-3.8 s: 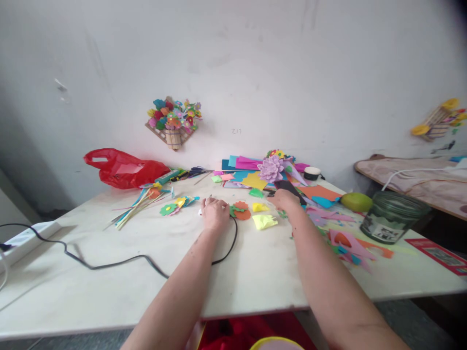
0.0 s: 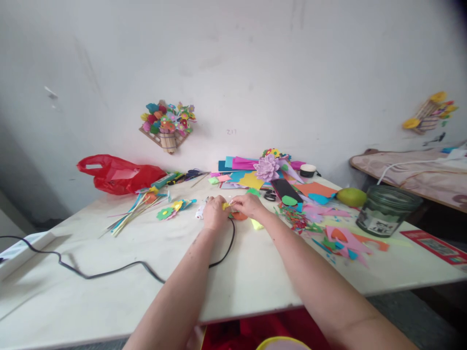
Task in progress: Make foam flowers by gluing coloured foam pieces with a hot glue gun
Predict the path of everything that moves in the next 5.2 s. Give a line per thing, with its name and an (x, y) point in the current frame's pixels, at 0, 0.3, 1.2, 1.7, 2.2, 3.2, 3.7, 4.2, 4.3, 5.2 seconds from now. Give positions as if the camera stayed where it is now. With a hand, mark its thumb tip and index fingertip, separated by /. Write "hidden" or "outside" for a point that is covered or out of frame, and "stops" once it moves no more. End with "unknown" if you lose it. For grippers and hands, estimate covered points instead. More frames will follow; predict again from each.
small clear bag of yellow beads: (226, 205) (227, 207) (228, 207) (229, 207) (228, 205) (225, 204) (224, 204) (226, 203) (227, 203) (239, 192)
left hand: (227, 208)/(224, 204) (229, 209)/(226, 205) (229, 209)/(229, 208) (231, 208)/(230, 209) (231, 205)/(229, 205) (227, 205)/(225, 202) (226, 205)/(225, 201) (228, 205)/(226, 200) (228, 205)/(227, 200) (231, 202)/(226, 189)
right hand: (233, 206)/(230, 204) (232, 208)/(231, 208) (234, 208)/(233, 209) (236, 205)/(235, 205) (242, 198)/(240, 198) (237, 197)/(237, 198) (237, 197)/(236, 198) (236, 193)/(240, 201) (235, 195)/(239, 202) (247, 187)/(253, 195)

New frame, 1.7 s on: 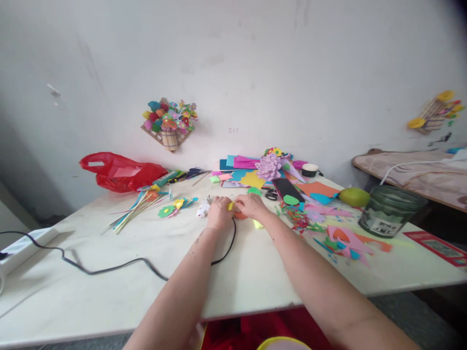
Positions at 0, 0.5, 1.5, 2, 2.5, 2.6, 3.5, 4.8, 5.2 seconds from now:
small clear bag of yellow beads: (231, 206) (230, 204) (226, 203) (226, 202) (227, 201) (228, 201) (241, 191) hidden hidden
left hand: (232, 207)/(232, 207) (232, 204)/(231, 204) (229, 204)/(226, 201) (228, 203)/(226, 200) (229, 204)/(228, 199) (230, 204)/(229, 199) (232, 201)/(227, 188) (233, 204)/(232, 196) (232, 204)/(231, 196)
right hand: (237, 204)/(237, 204) (244, 197)/(242, 197) (239, 196)/(238, 197) (238, 196)/(237, 197) (238, 192)/(241, 200) (237, 193)/(241, 200) (249, 186)/(254, 194) (240, 190)/(242, 197) (245, 191)/(241, 190)

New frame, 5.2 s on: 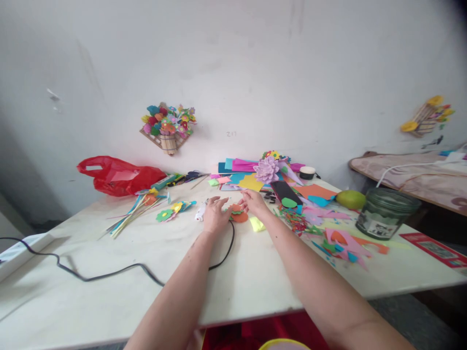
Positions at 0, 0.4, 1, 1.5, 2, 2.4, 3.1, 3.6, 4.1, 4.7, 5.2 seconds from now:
left hand: (231, 207)/(229, 200) (230, 207)/(228, 199) (228, 207)/(226, 199) (228, 207)/(227, 200) (227, 207)/(227, 200) (227, 206)/(226, 199) (224, 204)/(225, 197) (224, 205)/(225, 198) (215, 201)/(215, 194) stops
right hand: (243, 194)/(239, 194) (235, 199)/(238, 200) (241, 192)/(244, 200) (236, 197)/(237, 202) (231, 202)/(231, 202) (233, 196)/(237, 204) (233, 201)/(233, 199) (231, 201)/(234, 204) (234, 199)/(237, 203) (239, 195)/(239, 202) (244, 193)/(240, 196)

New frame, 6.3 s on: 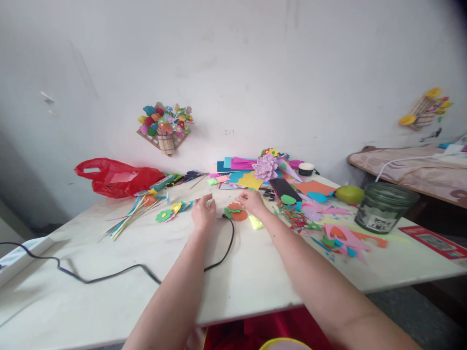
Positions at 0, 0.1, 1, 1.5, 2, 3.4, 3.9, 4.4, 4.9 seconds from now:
orange foam flower: (235, 206) (235, 206) (235, 206) (235, 206) (235, 206) (235, 206) (220, 200) (224, 200) (228, 202)
left hand: (213, 201)/(212, 195) (213, 201)/(212, 195) (213, 201)/(213, 196) (213, 202)/(213, 196) (213, 202)/(213, 196) (217, 200)/(216, 198) (218, 199)/(220, 205) (223, 200)/(222, 202) (228, 203)/(228, 202)
right hand: (237, 197)/(239, 202) (239, 194)/(239, 201) (238, 198)/(240, 202) (241, 197)/(239, 200) (240, 199)/(240, 200) (235, 201)/(236, 204) (224, 206)/(222, 204) (233, 195)/(231, 193) (227, 197)/(228, 197)

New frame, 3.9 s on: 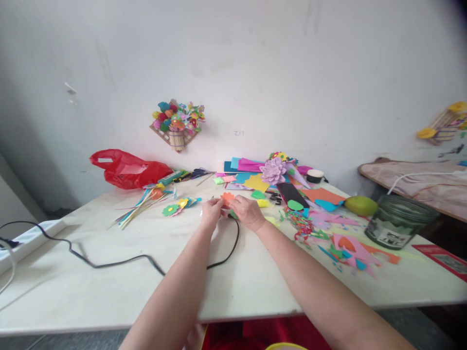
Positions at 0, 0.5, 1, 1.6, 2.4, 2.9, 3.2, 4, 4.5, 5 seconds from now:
white hot glue gun: (221, 215) (221, 215) (221, 215) (221, 215) (221, 215) (221, 215) (221, 215) (221, 215) (212, 210) (223, 192)
orange foam flower: (228, 199) (231, 200) (236, 202) (235, 202) (227, 198) (225, 197) (221, 196) (213, 193) (208, 190) (195, 192)
left hand: (226, 198)/(227, 204) (230, 200)/(229, 201) (235, 203)/(236, 202) (234, 203)/(233, 202) (226, 198)/(226, 197) (224, 198)/(224, 196) (221, 196)/(219, 196) (213, 193)/(211, 195) (207, 191)/(207, 192) (194, 193)/(194, 194)
right hand: (231, 206)/(229, 204) (241, 195)/(239, 194) (235, 197)/(236, 197) (237, 196)/(233, 196) (248, 200)/(247, 197) (249, 202)/(252, 202) (254, 207)/(250, 206) (246, 201)/(244, 203) (219, 213)/(213, 210) (233, 201)/(229, 188)

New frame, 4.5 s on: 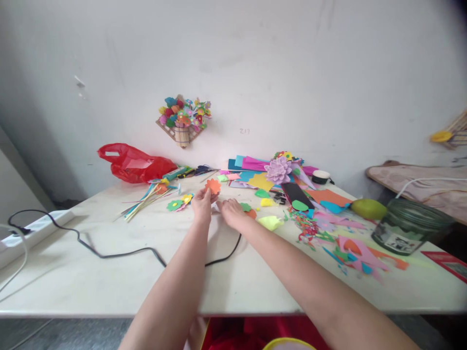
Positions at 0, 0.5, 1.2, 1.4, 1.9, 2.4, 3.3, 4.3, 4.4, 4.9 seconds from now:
white hot glue gun: (217, 207) (228, 190) (255, 185) (257, 185) (252, 191) (250, 194) stops
orange foam flower: (212, 187) (200, 189) (225, 200) stops
left hand: (212, 188)/(211, 189) (199, 190)/(198, 190) (224, 200)/(223, 200) stops
right hand: (223, 210)/(217, 206) (238, 198)/(233, 185) (249, 193)/(251, 198) (250, 193)/(254, 195) (247, 199)/(250, 204) (244, 202)/(249, 208) stops

